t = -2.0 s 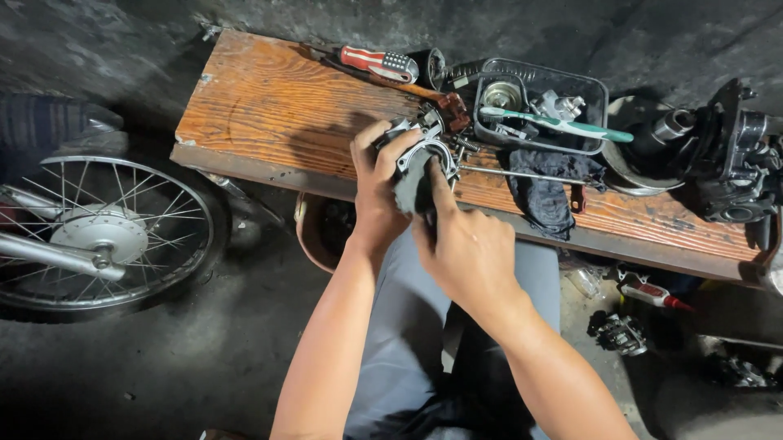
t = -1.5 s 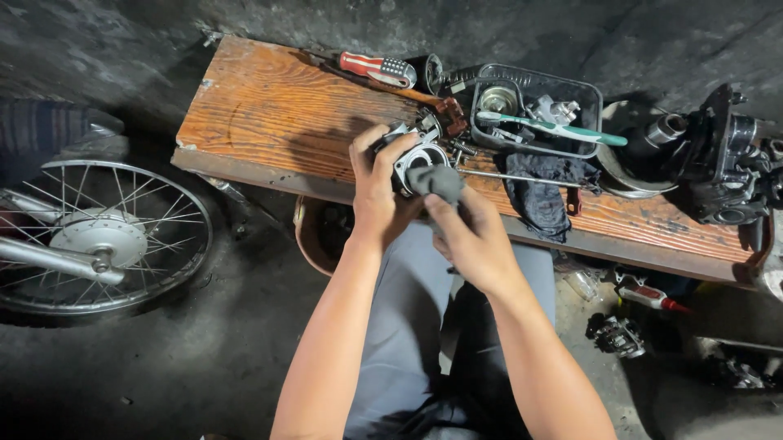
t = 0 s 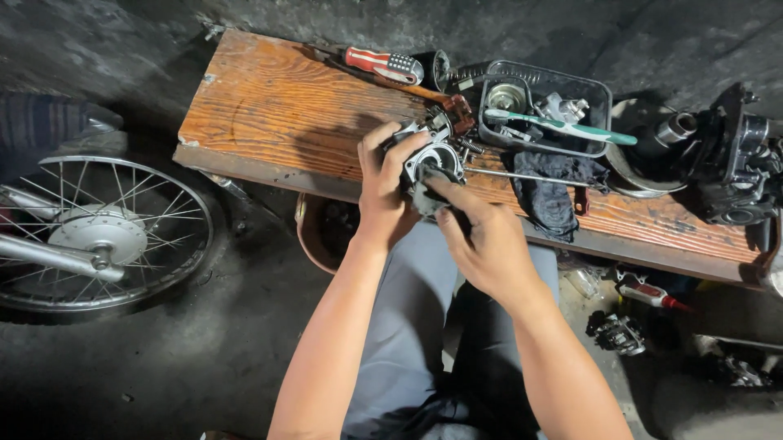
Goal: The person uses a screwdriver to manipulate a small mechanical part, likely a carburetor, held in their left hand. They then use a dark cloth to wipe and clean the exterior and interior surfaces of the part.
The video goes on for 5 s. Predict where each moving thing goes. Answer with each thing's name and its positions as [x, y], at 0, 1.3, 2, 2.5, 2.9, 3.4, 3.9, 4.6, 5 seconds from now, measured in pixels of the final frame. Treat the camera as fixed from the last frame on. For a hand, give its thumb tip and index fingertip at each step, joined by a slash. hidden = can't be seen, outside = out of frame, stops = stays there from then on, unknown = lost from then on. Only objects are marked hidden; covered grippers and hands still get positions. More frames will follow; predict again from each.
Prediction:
silver metal carburetor body: [425, 159] [420, 151] [420, 151] [413, 143] [426, 153] [437, 157] [432, 154] [436, 156] [427, 149]
grey cleaning cloth: [432, 198] [453, 239] [420, 204] [324, 182] [375, 116] [421, 129] [414, 169] [408, 139] [390, 122]
left hand: [435, 177]/[426, 135] [453, 222]/[458, 220] [410, 217]/[400, 188] [309, 165]/[289, 146] [377, 137]/[378, 106] [440, 156]/[428, 143] [440, 183]/[433, 170] [426, 162]/[424, 147] [429, 136]/[408, 135]
right hand: [448, 210]/[430, 181] [468, 228]/[455, 209] [490, 185]/[474, 168] [414, 169]/[439, 131] [442, 197]/[461, 143] [441, 194]/[464, 146] [436, 198]/[457, 150] [438, 198]/[460, 152] [424, 186]/[448, 141]

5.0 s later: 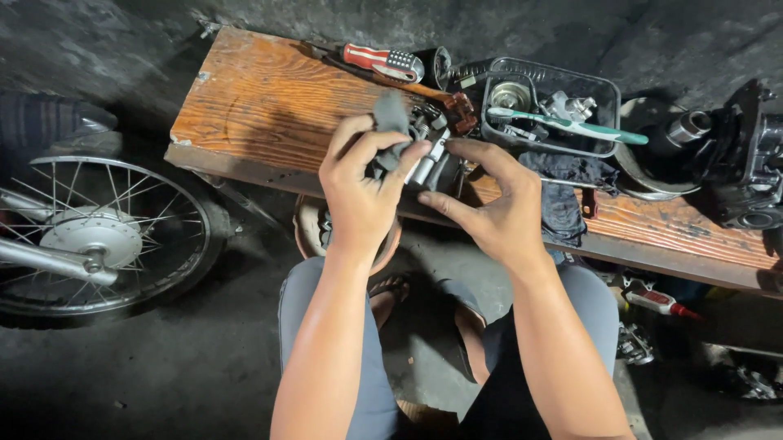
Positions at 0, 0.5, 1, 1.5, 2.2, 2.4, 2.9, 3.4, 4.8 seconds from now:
silver metal carburetor body: [427, 155] [419, 149] [398, 143] [397, 139] [402, 138] [377, 127] [371, 129] [382, 136] [369, 133]
grey cleaning cloth: [389, 128] [392, 150] [350, 187] [412, 204] [488, 179] [489, 183] [429, 157] [433, 208] [458, 202]
left hand: [429, 142]/[408, 142] [408, 161]/[418, 139] [339, 151]/[342, 148] [418, 212]/[408, 206] [426, 177]/[405, 105] [394, 150]/[360, 93] [345, 130]/[348, 90] [392, 149]/[374, 102] [349, 145]/[351, 98]
right hand: [425, 193]/[449, 147] [412, 183]/[435, 137] [399, 175]/[422, 121] [434, 190]/[428, 170] [515, 143]/[502, 147] [517, 150]/[505, 148] [426, 167]/[427, 149] [419, 196]/[418, 185] [451, 181]/[465, 169]

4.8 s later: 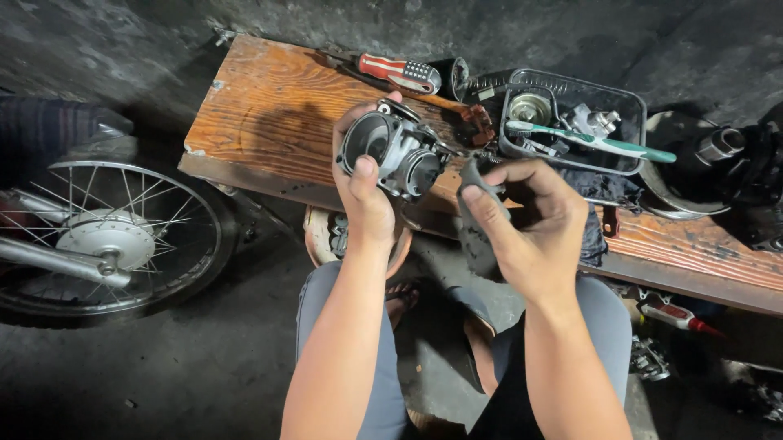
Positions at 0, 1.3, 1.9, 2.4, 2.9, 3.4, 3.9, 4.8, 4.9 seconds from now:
silver metal carburetor body: [391, 149] [382, 152] [388, 156] [393, 157] [399, 157] [405, 159] [414, 163] [388, 152] [390, 152]
grey cleaning cloth: [478, 220] [485, 218] [467, 226] [466, 228] [471, 227] [474, 226] [476, 228] [505, 222] [504, 218]
left hand: [371, 161]/[373, 111] [319, 171]/[359, 115] [348, 192]/[370, 117] [381, 199]/[374, 124] [401, 197]/[379, 123] [423, 198]/[391, 125] [442, 203]/[407, 129] [331, 161]/[364, 112] [341, 165]/[369, 109]
right hand: [472, 198]/[486, 186] [490, 188]/[493, 181] [463, 210]/[468, 198] [441, 213]/[434, 210] [445, 206]/[435, 206] [448, 202]/[439, 198] [455, 211]/[446, 207] [511, 173]/[506, 165] [509, 173]/[511, 157]

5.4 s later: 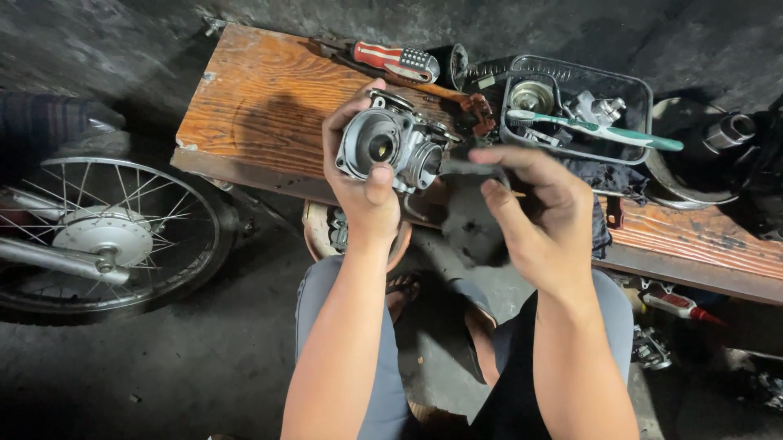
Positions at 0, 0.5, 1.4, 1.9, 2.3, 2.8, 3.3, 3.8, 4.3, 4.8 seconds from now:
silver metal carburetor body: [391, 144] [412, 172] [428, 194] [431, 178] [449, 189] [426, 178] [426, 183] [416, 175] [356, 146] [375, 145]
grey cleaning cloth: [473, 214] [479, 212] [464, 252] [462, 246] [443, 266] [484, 223] [420, 263] [475, 218] [476, 205] [437, 192]
left hand: [392, 167]/[370, 108] [458, 204]/[394, 139] [462, 236]/[433, 155] [481, 227]/[434, 138] [499, 238]/[452, 149] [476, 219]/[417, 142] [473, 240]/[424, 148] [465, 217]/[403, 137] [278, 150]/[333, 100] [324, 169]/[347, 101]
right hand: [491, 192]/[479, 159] [486, 189]/[501, 192] [444, 250]/[437, 237] [435, 239]/[462, 231] [463, 219]/[466, 232] [450, 209]/[455, 209] [437, 227]/[448, 230] [452, 217]/[471, 215] [493, 212]/[491, 197] [420, 220]/[429, 212]

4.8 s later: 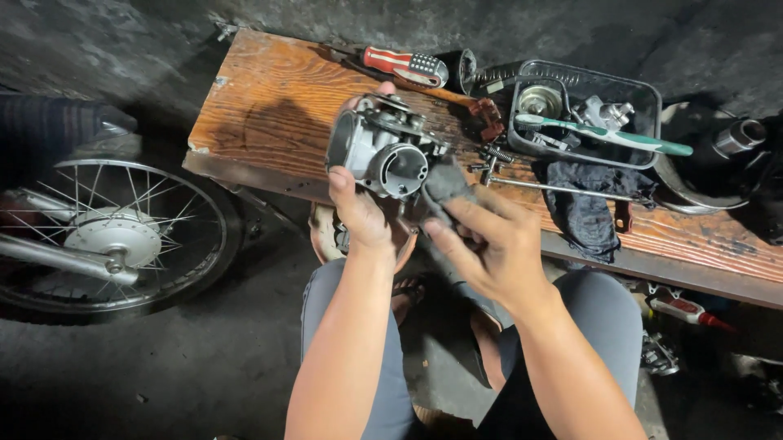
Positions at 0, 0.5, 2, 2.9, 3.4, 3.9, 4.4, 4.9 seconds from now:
silver metal carburetor body: [384, 148] [384, 145] [407, 205] [396, 169] [402, 146] [467, 164] [430, 138] [434, 139]
grey cleaning cloth: [445, 196] [434, 211] [456, 200] [441, 207] [460, 176] [493, 214] [487, 194] [485, 154]
left hand: [333, 171]/[357, 104] [351, 173]/[346, 103] [360, 152]/[418, 146] [329, 130]/[391, 116] [327, 142]/[383, 99] [434, 182]/[445, 136] [418, 156]/[414, 122] [463, 170]/[410, 125]
right hand: [428, 223]/[437, 215] [438, 208]/[429, 221] [473, 197]/[467, 176] [437, 206]/[442, 184] [450, 192]/[455, 163] [526, 164]/[520, 166] [496, 185]/[504, 172] [486, 176]/[485, 151]

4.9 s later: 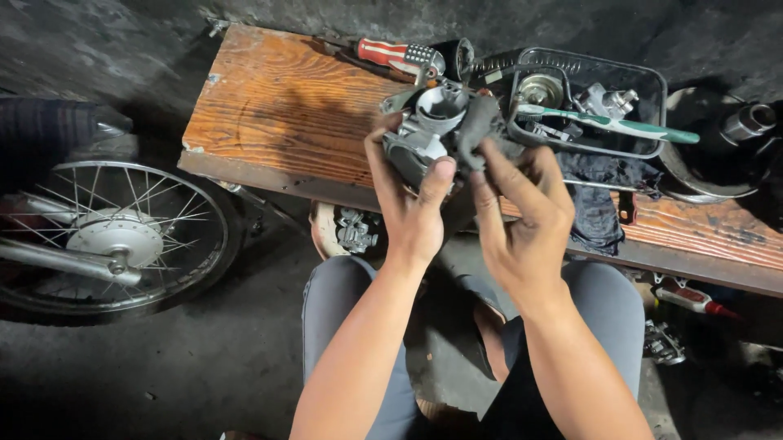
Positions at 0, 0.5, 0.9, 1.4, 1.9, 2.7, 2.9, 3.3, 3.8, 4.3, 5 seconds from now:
silver metal carburetor body: [428, 132] [422, 131] [424, 130] [434, 132] [442, 128] [444, 128] [443, 129] [451, 135] [463, 141] stops
grey cleaning cloth: [480, 147] [450, 199] [498, 176] [501, 201] [518, 195] [512, 193] [512, 196] [515, 193] [523, 194] [520, 191] [520, 199]
left hand: [458, 163]/[404, 119] [427, 155]/[390, 118] [416, 140]/[397, 105] [427, 125]/[385, 106] [461, 140]/[424, 108] [460, 144]/[421, 111] [464, 144]/[420, 115] [480, 153]/[427, 115] [498, 163]/[435, 121] [492, 161]/[434, 125] [492, 157]/[430, 119]
right hand: [480, 169]/[479, 144] [463, 201]/[464, 198] [503, 156]/[506, 138] [471, 186]/[470, 168] [499, 159]/[497, 146] [485, 160]/[487, 154] [486, 159]/[487, 158] [494, 154]/[497, 149] [491, 163]/[501, 158] [499, 166]/[508, 153] [491, 162]/[493, 159]

